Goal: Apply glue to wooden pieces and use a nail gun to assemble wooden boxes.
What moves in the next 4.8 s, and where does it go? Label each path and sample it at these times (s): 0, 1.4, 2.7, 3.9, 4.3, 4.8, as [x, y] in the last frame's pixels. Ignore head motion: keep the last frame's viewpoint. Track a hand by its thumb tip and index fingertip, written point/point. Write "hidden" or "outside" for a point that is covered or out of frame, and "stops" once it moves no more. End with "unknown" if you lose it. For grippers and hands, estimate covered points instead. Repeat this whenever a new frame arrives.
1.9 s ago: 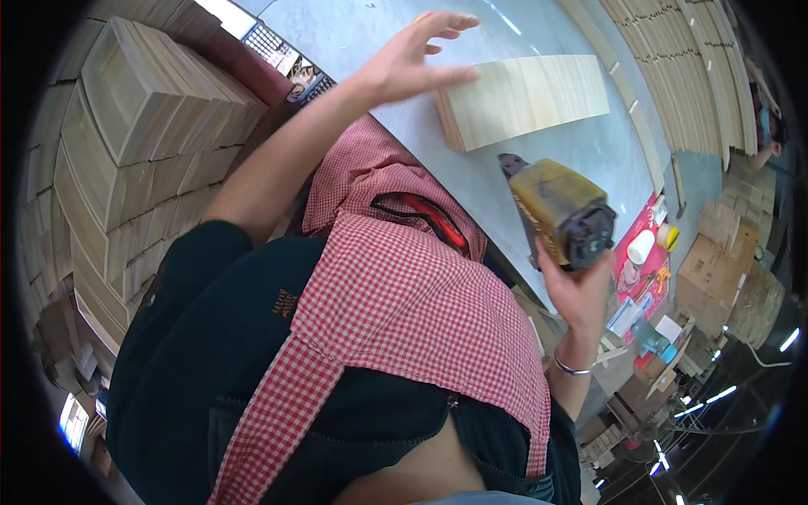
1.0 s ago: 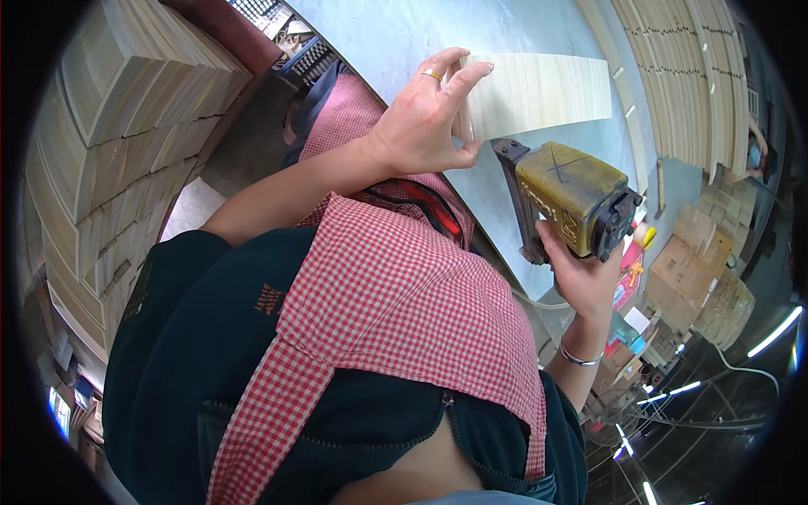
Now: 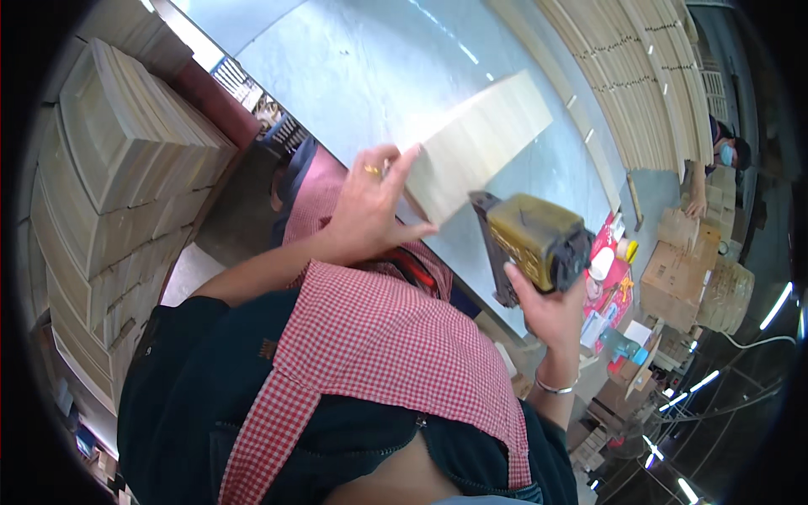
wooden box with bottom panel: [475, 145] [487, 120] [483, 131] [490, 162] [492, 164] [504, 166]
yellow nail gun: [533, 242] [541, 245] [560, 241] [572, 283] [575, 277] [565, 259]
left hand: [424, 207]/[417, 142] [449, 28]/[436, 19] [444, 29]/[431, 23] [413, 128]/[421, 101] [432, 136]/[450, 104] [434, 156]/[457, 130]
right hand: [512, 273]/[524, 255] [524, 269]/[536, 266] [542, 265]/[554, 256] [551, 293]/[555, 295] [553, 289]/[558, 289] [542, 271]/[549, 270]

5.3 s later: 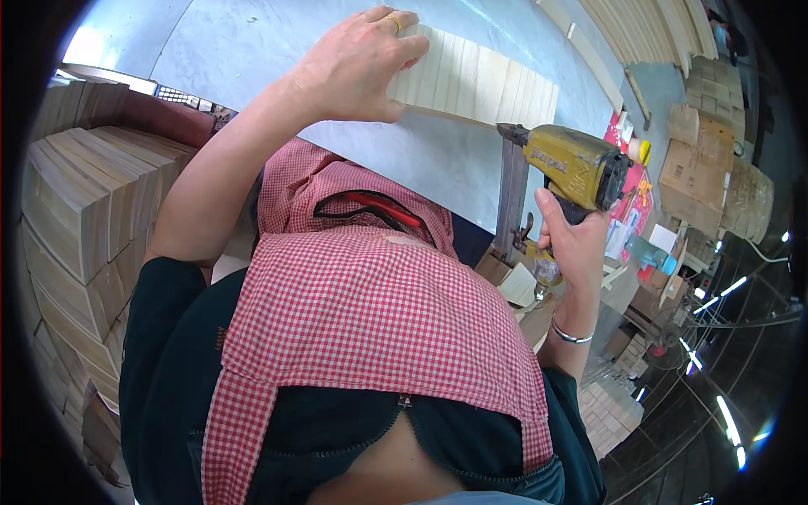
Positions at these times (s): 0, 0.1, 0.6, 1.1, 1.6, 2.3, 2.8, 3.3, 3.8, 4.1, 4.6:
wooden box with bottom panel: [467, 78] [469, 79] [473, 84] [464, 83] [462, 85] [440, 70] [440, 73] [417, 39] [303, 18] [301, 21] [91, 435]
yellow nail gun: [568, 173] [570, 173] [546, 172] [492, 167] [500, 168] [486, 111] [463, 96] [623, 209] [591, 219] hidden hidden
left hand: [387, 93]/[407, 56] [388, 93]/[410, 56] [409, 117]/[434, 43] [400, 124]/[398, 38] [399, 124]/[396, 38] [395, 125]/[386, 35] [394, 122]/[382, 36] [303, 83]/[296, 64] [248, 108]/[239, 104] [269, 70]/[263, 70] [114, 428]/[106, 424]
right hand: [543, 193]/[549, 195] [542, 194]/[548, 196] [520, 204]/[537, 190] [469, 209]/[492, 179] [470, 211]/[494, 185] [473, 167]/[511, 132] [465, 150]/[489, 123] [593, 223]/[606, 216] [582, 231]/[594, 229] [592, 176]/[600, 173] [553, 93]/[557, 88]

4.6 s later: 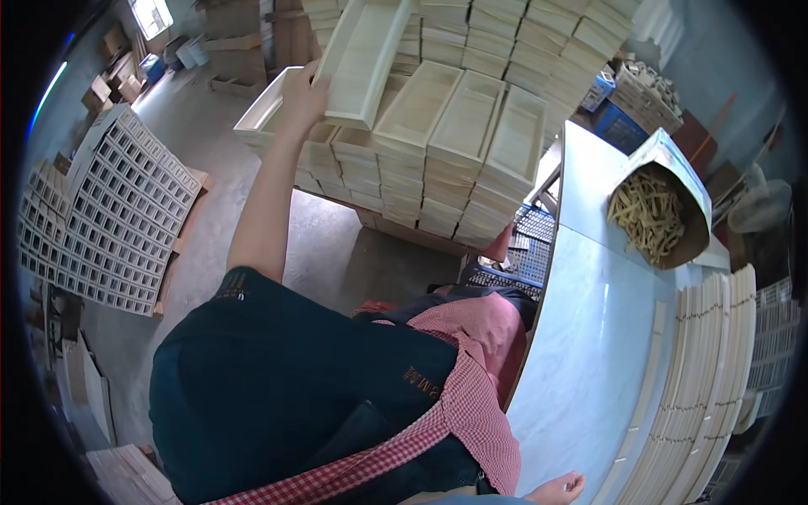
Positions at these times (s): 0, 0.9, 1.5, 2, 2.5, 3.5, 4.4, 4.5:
grooved wooden strip that folds into a frame: [645, 398] [645, 398] [631, 424] [599, 420] [584, 388] [585, 385] [587, 393] [583, 394]
left hand: [329, 80]/[328, 69] [362, 69]/[348, 53] [640, 314]/[662, 321] [596, 317]/[601, 319] [588, 334]/[595, 324] [563, 350]/[593, 332] [543, 359]/[583, 346] [541, 366]/[584, 355]
right hand: [575, 472]/[577, 474] [585, 487]/[601, 488] outside outside [553, 418]/[557, 418] [562, 399]/[570, 400] [594, 330]/[601, 316] [617, 294]/[620, 290]

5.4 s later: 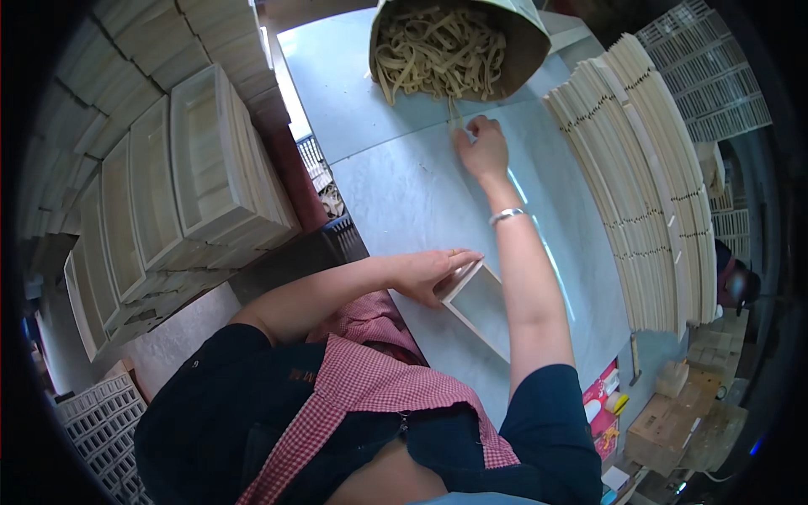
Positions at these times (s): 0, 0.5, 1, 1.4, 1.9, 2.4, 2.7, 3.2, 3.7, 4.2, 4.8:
tan rubber band: [454, 116] [516, 216] [485, 254] [476, 294] [464, 280] [451, 265] [451, 261] hidden hidden hidden [474, 326]
left hand: [437, 304]/[480, 258] [435, 298]/[478, 244] [435, 299]/[476, 249] [440, 285]/[478, 246] [426, 289]/[468, 242] [435, 286]/[455, 257] [435, 273]/[439, 271] [427, 274]/[434, 267] [471, 261]/[468, 253] [431, 298]/[444, 269] [429, 269]/[449, 252]
right hand: [464, 138]/[473, 137] [527, 203]/[528, 211] [474, 271]/[481, 277] [427, 322]/[433, 324] [546, 375]/[562, 356] [531, 364]/[554, 345] [529, 365]/[552, 345] [531, 373]/[545, 362] [554, 367]/[543, 364] [514, 389]/[517, 378] [557, 384]/[572, 378]

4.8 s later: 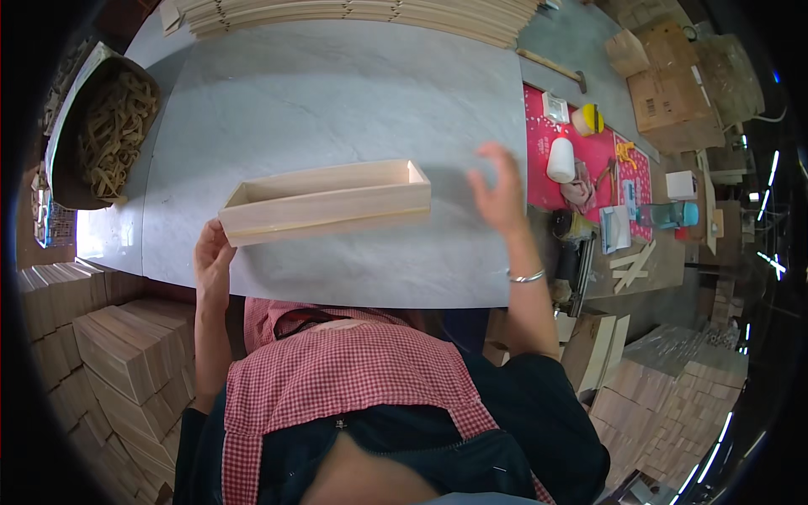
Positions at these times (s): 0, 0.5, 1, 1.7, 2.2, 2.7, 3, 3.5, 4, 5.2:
grooved wooden strip that folds into a frame: [328, 202] [333, 227] [333, 227] [331, 220] [332, 223] [327, 225] [325, 227] [334, 225] stops
white glue bottle with red nozzle: [561, 159] [583, 142] [393, 199] [306, 260] [298, 230] [310, 212] [351, 216] [433, 221] [487, 225] [326, 270]
left hand: [237, 244]/[232, 217] [237, 256]/[238, 242] [239, 256]/[236, 239] [272, 268]/[261, 248] [272, 268]/[261, 249] [271, 269]/[261, 251] [270, 270]/[260, 252] [266, 270]/[256, 252] [263, 271]/[252, 252] [270, 266]/[257, 249]
right hand: [479, 175]/[484, 154] [561, 143]/[582, 150] [406, 213]/[430, 172] [311, 278]/[314, 227] [301, 246]/[305, 200] [309, 228]/[318, 185] [349, 231]/[364, 190] [426, 234]/[453, 202] [479, 235]/[510, 213] [319, 295]/[334, 250]

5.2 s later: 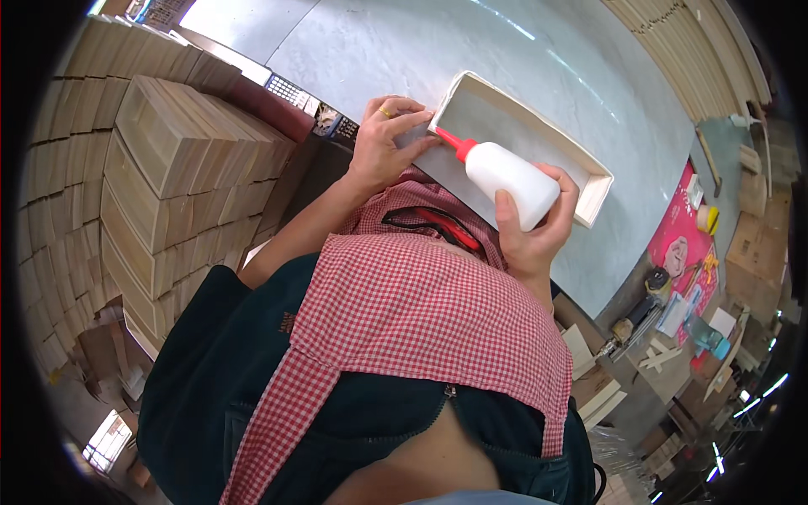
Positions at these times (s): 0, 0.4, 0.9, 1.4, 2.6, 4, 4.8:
grooved wooden strip that folds into a frame: [523, 146] [521, 144] [514, 145] [509, 146] [494, 83] [547, 93] [547, 93]
white glue bottle with red nozzle: [509, 181] [560, 231] [602, 280] [625, 281] [683, 221] stops
thin rectangular wooden panel: hidden hidden hidden hidden hidden [511, 111] [565, 109]
left hand: [430, 140]/[431, 116] [429, 139]/[430, 115] [422, 140]/[423, 116] [420, 136]/[424, 81] [420, 87]/[432, 28] [419, 106]/[431, 96] [437, 106]/[435, 90]
right hand: [500, 197]/[542, 169] [550, 240]/[590, 223] [595, 286]/[626, 281] [623, 285]/[642, 288] [537, 362]/[525, 377] [567, 184]/[577, 119] [615, 182]/[624, 118]

